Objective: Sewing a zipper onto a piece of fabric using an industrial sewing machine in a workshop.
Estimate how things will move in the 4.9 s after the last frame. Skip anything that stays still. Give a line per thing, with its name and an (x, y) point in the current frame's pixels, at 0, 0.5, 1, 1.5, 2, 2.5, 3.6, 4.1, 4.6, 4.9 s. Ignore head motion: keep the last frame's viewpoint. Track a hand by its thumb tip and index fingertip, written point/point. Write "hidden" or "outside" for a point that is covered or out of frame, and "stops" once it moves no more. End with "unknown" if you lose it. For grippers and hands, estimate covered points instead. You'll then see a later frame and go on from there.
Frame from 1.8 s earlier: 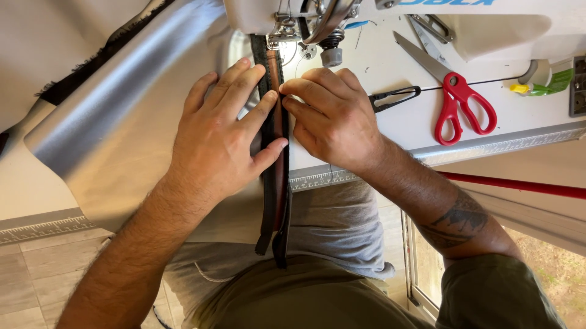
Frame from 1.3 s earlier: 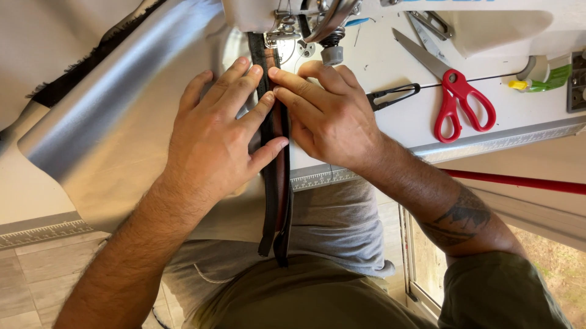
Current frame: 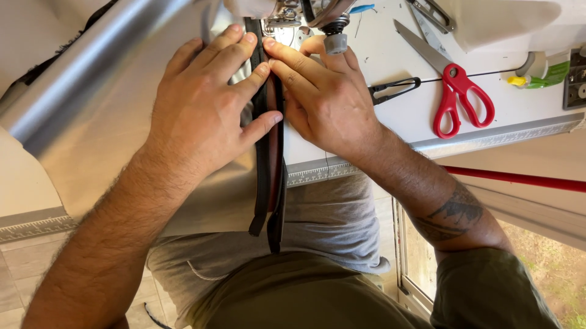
silver-gray and black fabric panel with zipper: (151, 110) (152, 119) (144, 105) (139, 101) (141, 104) (137, 108) (130, 124) (140, 107) stops
left hand: (275, 116)/(261, 67) (126, 19)/(103, 17) (82, 9)/(81, 7) (246, 98)/(260, 68) (241, 96)/(258, 67) (237, 92)/(258, 62) (238, 158)/(228, 99) (268, 112)/(278, 100) (266, 112)/(279, 99) (263, 114)/(274, 104)
right hand: (288, 82)/(266, 59) (278, 91)/(272, 83) (279, 86)/(273, 79) (288, 83)/(272, 69) (288, 86)/(267, 69) (287, 87)/(266, 63) (283, 172)/(282, 177) (296, 169)/(287, 173) (289, 77)/(269, 65) (295, 74)/(269, 61)

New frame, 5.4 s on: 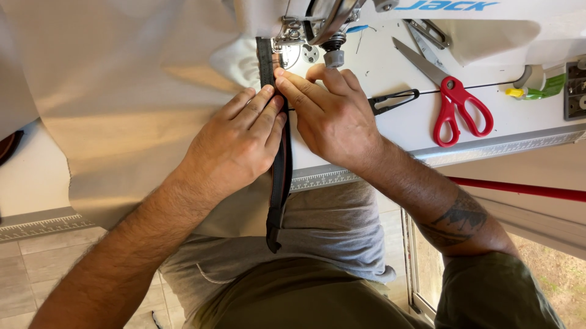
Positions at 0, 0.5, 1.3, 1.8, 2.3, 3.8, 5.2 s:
silver-gray and black fabric panel with zipper: (165, 117) (164, 113) (169, 112) (171, 111) (168, 109) (170, 105) (166, 104)
left hand: (273, 125)/(281, 114) (275, 114)/(281, 105) (284, 134)/(288, 115) (282, 128)/(285, 112) (279, 117)/(282, 107) (278, 151)/(288, 132) (277, 142)/(288, 126)
right hand: (306, 91)/(277, 77) (309, 89)/(277, 67) (299, 99)/(280, 82) (302, 98)/(279, 78) (304, 95)/(278, 73) (296, 164)/(294, 165) (288, 114)/(283, 90)

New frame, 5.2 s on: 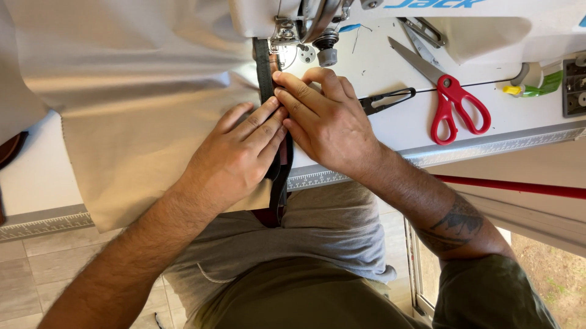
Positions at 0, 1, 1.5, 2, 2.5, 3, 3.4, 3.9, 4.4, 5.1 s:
silver-gray and black fabric panel with zipper: (165, 102) (164, 98) (163, 99) (167, 99) (166, 98) (161, 96) (159, 94) (159, 91) (164, 89) (157, 84)
left hand: (275, 139)/(285, 124) (264, 133)/(282, 112) (264, 145)/(275, 103) (262, 153)/(278, 123) (262, 150)/(277, 123) (259, 144)/(274, 115) (256, 137)/(272, 107) (256, 136)/(270, 104) (257, 138)/(272, 101) (254, 123)/(270, 89)
right hand: (285, 112)/(279, 89) (282, 108)/(275, 75) (282, 112)/(277, 76) (289, 113)/(281, 97) (288, 114)/(279, 89) (291, 109)/(275, 85) (293, 97)/(270, 76) (281, 123)/(280, 105) (283, 124)/(280, 97) (282, 115)/(276, 87)

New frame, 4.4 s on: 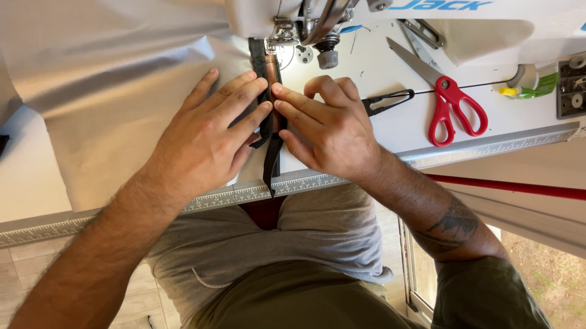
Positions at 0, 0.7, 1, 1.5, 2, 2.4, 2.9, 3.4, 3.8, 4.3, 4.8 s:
silver-gray and black fabric panel with zipper: (154, 91) (147, 85) (143, 81) (149, 80) (147, 79) (146, 76) (142, 70) (144, 69) (143, 65) (136, 61) (134, 55)
left hand: (252, 141)/(267, 103) (249, 126)/(265, 91) (245, 120)/(263, 86) (239, 125)/(263, 94) (240, 120)/(262, 92) (237, 112)/(260, 86) (234, 104)/(257, 74) (239, 107)/(259, 75) (238, 98)/(257, 71) (238, 82)/(256, 57) (235, 83)/(258, 49)
right hand: (279, 128)/(276, 99) (279, 118)/(272, 89) (277, 117)/(272, 85) (275, 127)/(273, 102) (273, 127)/(271, 98) (270, 124)/(270, 92) (272, 119)/(274, 93) (278, 120)/(276, 102) (279, 120)/(276, 96) (277, 117)/(274, 84) (276, 116)/(277, 85)

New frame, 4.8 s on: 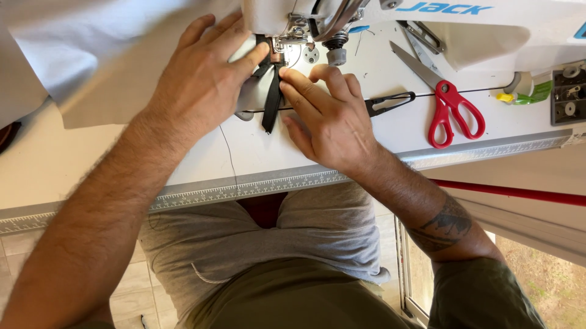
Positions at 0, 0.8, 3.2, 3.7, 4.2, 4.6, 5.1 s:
silver-gray and black fabric panel with zipper: (151, 50) (150, 41) outside (87, 110) (52, 131) (60, 123) (44, 131)
black thread snips: (386, 103) (386, 103) (386, 103) (386, 103) (386, 103) (385, 107) (305, 161)
left hand: (244, 81)/(268, 49) (241, 84)/(269, 61) (277, 81)/(256, 20) (272, 170)/(251, 105) (276, 196)/(249, 138) (266, 152)/(285, 117) (263, 143)/(270, 118)
right hand: (284, 113)/(285, 83) (296, 102)/(302, 77) unknown

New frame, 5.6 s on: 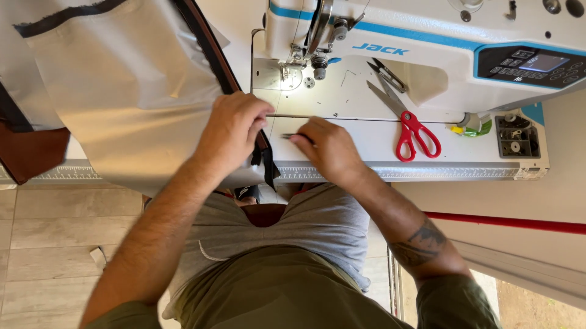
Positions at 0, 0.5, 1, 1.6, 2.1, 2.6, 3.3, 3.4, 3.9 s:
silver-gray and black fabric panel with zipper: (142, 91) (143, 81) (167, 86) (158, 79) (141, 101) (140, 121) (165, 295) (177, 323) (205, 167)
black thread snips: (300, 138) (313, 146) (288, 149) (329, 126) (350, 114) (347, 121) (338, 136) stops
left hand: (267, 125)/(273, 112) (264, 134)/(255, 140) (260, 136)/(256, 145) (248, 134)/(243, 149) (237, 99)/(216, 87) (229, 148)/(211, 97) outside/(221, 323) outside/(160, 299) (187, 27)/(202, 15)
right hand: (291, 137)/(298, 138) (309, 138)/(305, 149) (279, 142)/(284, 148) (318, 129)/(329, 118) (339, 119)/(352, 103) (334, 128)/(344, 112) outside outside/(237, 318) (280, 163)/(290, 166)

